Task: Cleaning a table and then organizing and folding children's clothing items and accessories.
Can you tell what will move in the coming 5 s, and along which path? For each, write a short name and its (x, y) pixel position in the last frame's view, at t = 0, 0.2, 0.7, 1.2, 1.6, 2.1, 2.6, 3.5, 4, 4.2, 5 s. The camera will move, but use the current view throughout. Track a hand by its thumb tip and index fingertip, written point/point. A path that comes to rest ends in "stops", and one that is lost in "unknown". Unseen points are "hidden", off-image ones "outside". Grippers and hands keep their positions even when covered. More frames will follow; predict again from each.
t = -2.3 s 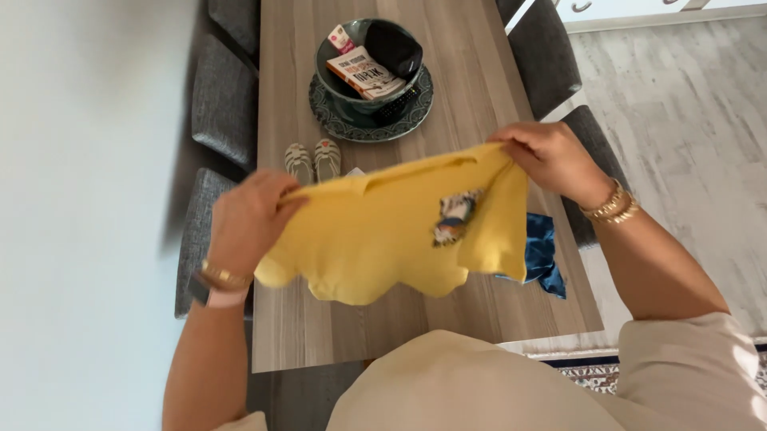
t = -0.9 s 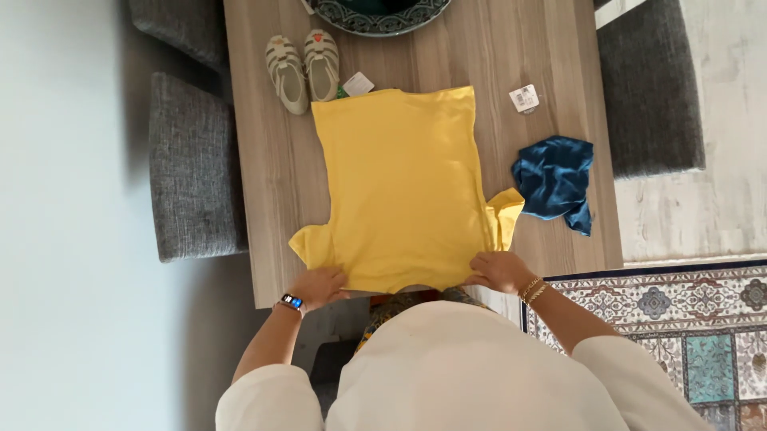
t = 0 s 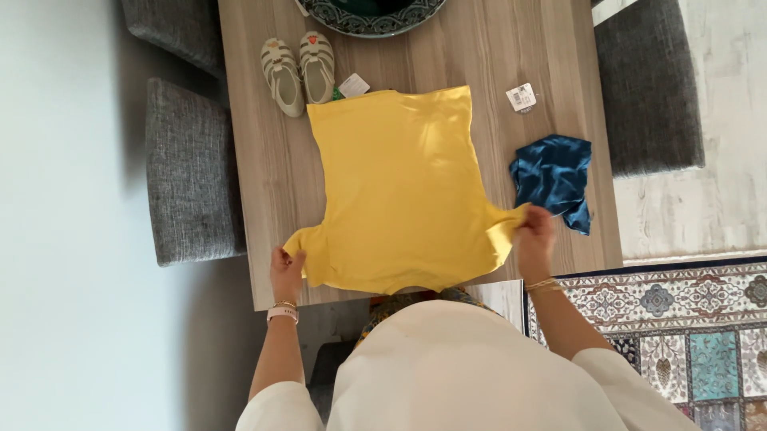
yellow child's T-shirt: (399, 192) (392, 191) (393, 189) (398, 206) (393, 218) (390, 205) (380, 202) (370, 204) (351, 241) stops
dark grey shorts: hidden hidden hidden (344, 116) (344, 116) (344, 116) (344, 116) (344, 116) (312, 110) (293, 113) (283, 242)
left hand: (303, 251)/(295, 245) (306, 252)/(303, 254) (346, 270)/(348, 258) (336, 290)/(342, 279) (324, 241)/(341, 239) (324, 223)/(326, 212) (324, 236)/(309, 227) (332, 210)/(312, 184) (334, 179)/(322, 148) (342, 143)/(310, 103) (151, 129)/(134, 38)
right hand: (518, 229)/(526, 208) (459, 251)/(449, 233) (471, 274)/(457, 260) (469, 280)/(460, 268) (470, 221)/(457, 224) (458, 199)/(449, 189) (450, 210)/(458, 192) (404, 199)/(410, 165) (361, 149)/(353, 125) (349, 115)/(340, 95) (490, 10)/outside

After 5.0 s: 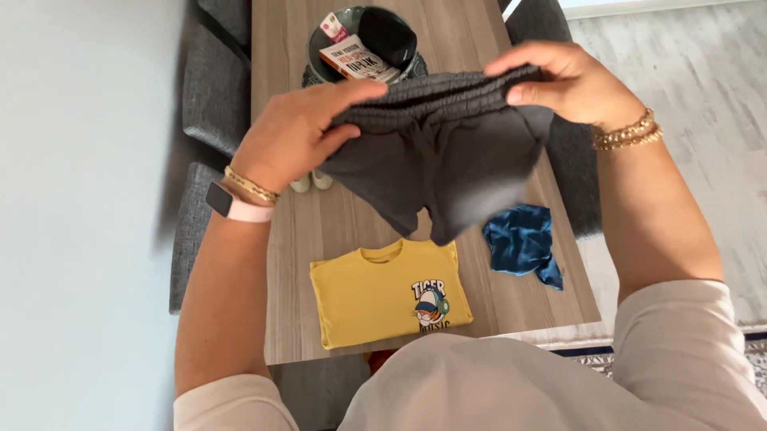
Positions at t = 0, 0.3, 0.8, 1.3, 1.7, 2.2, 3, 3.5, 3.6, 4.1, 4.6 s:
dark grey shorts: (434, 150) (476, 212) (444, 243) (458, 220) (430, 204) (456, 220) (446, 191) (409, 241) (409, 272) (412, 285) (414, 288)
left hand: (359, 131)/(376, 92) (429, 177)/(424, 126) (449, 195)/(442, 194) (369, 190)/(380, 171) (373, 187)/(390, 170) (375, 212)/(389, 187) (431, 200)/(424, 174) (389, 274)/(393, 264) (393, 316)/(395, 306) (394, 289)/(389, 278) (388, 286)/(363, 280)
right hand: (510, 97)/(490, 74) (509, 164)/(469, 169) (546, 219)/(529, 222) (552, 182)/(541, 175) (523, 168)/(529, 152) (532, 154)/(533, 122) (470, 203)/(468, 113) (439, 278)/(426, 253) (438, 316)/(424, 300) (421, 282)/(429, 264) (428, 275)/(450, 265)

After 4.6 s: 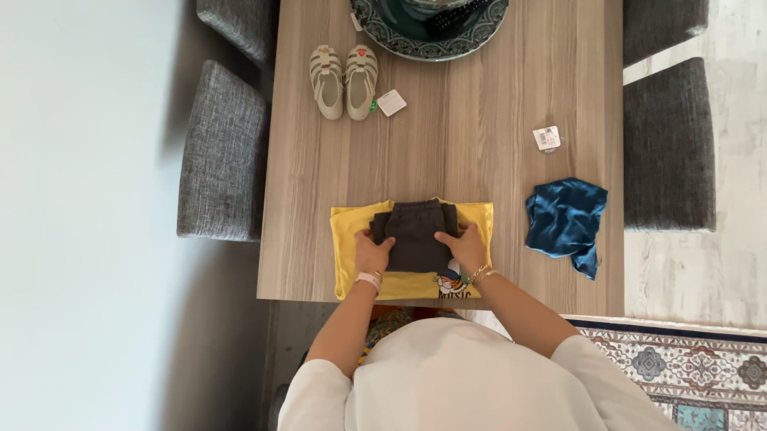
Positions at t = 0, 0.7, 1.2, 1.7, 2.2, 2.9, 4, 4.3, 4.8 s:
dark grey shorts: (416, 237) (427, 264) (419, 245) stops
plain beige sandal: (326, 83) (326, 83) (326, 83) (326, 83) outside outside (414, 205) (423, 212) (423, 212)
beige sandal with orange emblem: (361, 83) (361, 83) (361, 83) (361, 83) outside outside (466, 229) (481, 228) (469, 224)
white square tag: (391, 103) (391, 103) (391, 103) (391, 103) (391, 103) hidden (469, 256) (462, 251) (452, 244)
left hand: (391, 237)/(365, 228) (407, 262)/(401, 244) (367, 245)/(347, 233) (346, 229)/(338, 227) (376, 80)/(375, 45) (363, 22)/(352, 28) (429, 237)/(419, 237) (477, 249)/(487, 227) (495, 246)/(491, 227)
right hand: (436, 233)/(461, 223) (448, 262)/(441, 247) (485, 246)/(502, 237) (490, 228)/(505, 213) (483, 205)/(485, 190) (481, 153)/(483, 136) (479, 238)/(477, 242) (491, 242)/(488, 239) (496, 227)/(490, 220)

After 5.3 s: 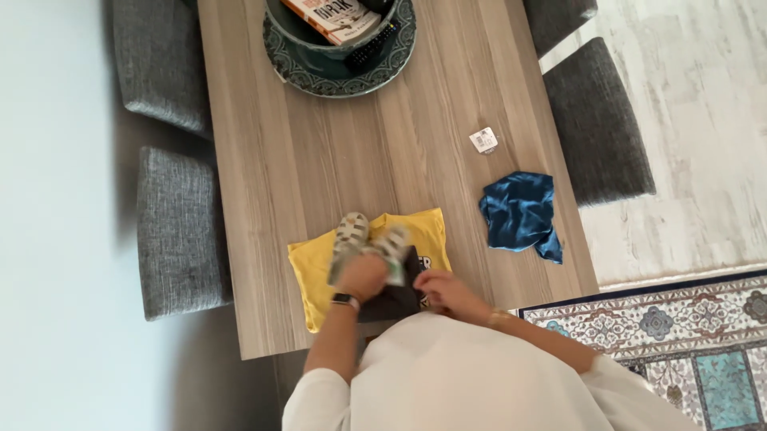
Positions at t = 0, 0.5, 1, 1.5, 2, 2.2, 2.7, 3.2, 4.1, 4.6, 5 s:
plain beige sandal: (348, 244) (318, 240) (318, 240) (318, 240) (318, 240) (324, 233) (326, 235) (320, 241) (322, 239) (367, 254) (284, 257)
beige sandal with orange emblem: (391, 248) (384, 231) (384, 231) (384, 231) (384, 231) (384, 231) (384, 229) (386, 234) (381, 235) (381, 235) (336, 252)
white square tag: (394, 273) (404, 227) (405, 212) (427, 196) (448, 182) (450, 175) stops
round green tag: hidden (397, 235) (426, 141) (427, 168) stops
left hand: (377, 274)/(375, 274) (392, 238)/(383, 245) (417, 138)/(415, 117) (396, 222)/(390, 202) (357, 210)/(359, 200) (350, 234)/(351, 222) (356, 243)/(354, 230) (349, 218)/(351, 222) (346, 226)/(352, 232) (351, 211)/(346, 226) (288, 195)/(295, 211)
right hand: (423, 290)/(418, 292) (412, 259)/(404, 226) (405, 225)/(393, 192) (414, 216)/(406, 208) (453, 176)/(454, 168) (435, 191)/(435, 176) (376, 244)/(373, 221) (386, 254)/(374, 224) (389, 212)/(388, 230) (361, 258)/(365, 268) (392, 262)/(394, 277)

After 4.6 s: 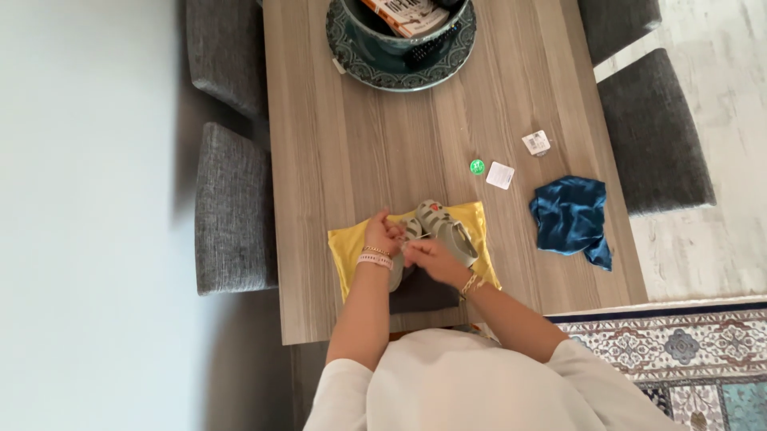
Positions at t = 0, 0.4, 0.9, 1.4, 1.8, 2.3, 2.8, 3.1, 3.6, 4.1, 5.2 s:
plain beige sandal: (401, 251) (318, 247) (347, 236) (351, 237) (352, 237) (354, 238) (339, 239) stops
beige sandal with orange emblem: (447, 232) (385, 245) (383, 252) (383, 252) (379, 248) (469, 230) (490, 248) (511, 261) (534, 266) (543, 266) (503, 199)
thin white string: (415, 238) (411, 236) (405, 231) (406, 243) (407, 235) (408, 226) (472, 202) (500, 205) (531, 231) hidden (360, 129)
left hand: (389, 206)/(383, 221) (329, 184)/(334, 201) (361, 246)/(353, 217) (363, 252)/(359, 236) (359, 241)/(361, 224) (361, 243)/(365, 228) (446, 227)/(440, 199) (481, 238)/(470, 227) (542, 276)/(544, 270) (546, 263)/(536, 257) (342, 103)/(339, 107)
right hand: (405, 253)/(407, 265) (433, 261)/(433, 276) (437, 223)/(428, 222) (422, 261)/(418, 250) (373, 263)/(383, 233) (481, 234)/(475, 208) (514, 250)/(504, 232) (531, 269)/(520, 251) (546, 283)/(555, 287) (552, 280)/(561, 278) (514, 233)/(514, 221)

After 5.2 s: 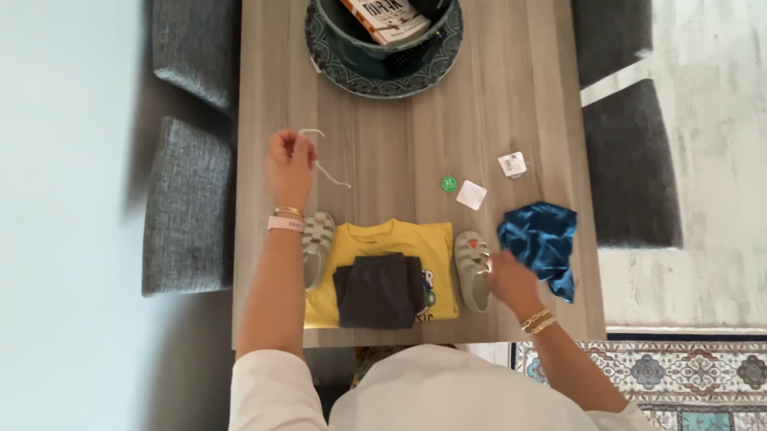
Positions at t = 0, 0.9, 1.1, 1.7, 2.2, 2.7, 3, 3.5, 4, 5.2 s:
white square tag: (471, 194) (471, 194) (471, 194) (482, 187) (474, 186) (485, 175) (449, 175) (441, 168) (441, 167) (435, 177)
round green tag: (448, 183) (448, 183) (453, 181) (469, 172) (460, 181) (442, 164) (451, 193) (446, 191) (440, 188) (435, 194)
thin white string: (321, 165) (321, 134) stops
left hand: (303, 135)/(301, 139) (359, 130)/(359, 117) (386, 134)/(389, 115) (466, 164)/(479, 134) (463, 177)/(464, 160) (456, 154)/(456, 148) (451, 161)/(455, 161) (431, 145)/(452, 144) (447, 159)/(450, 150) (445, 162)/(447, 154)
right hand: (484, 272)/(485, 259) (382, 158)/(386, 156) (426, 153)/(429, 149) (474, 186)/(497, 162) (472, 184)/(491, 161) (499, 160)/(496, 165) (460, 162)/(466, 164) (452, 168)/(456, 128) (459, 165)/(467, 123) (477, 144)/(475, 128)

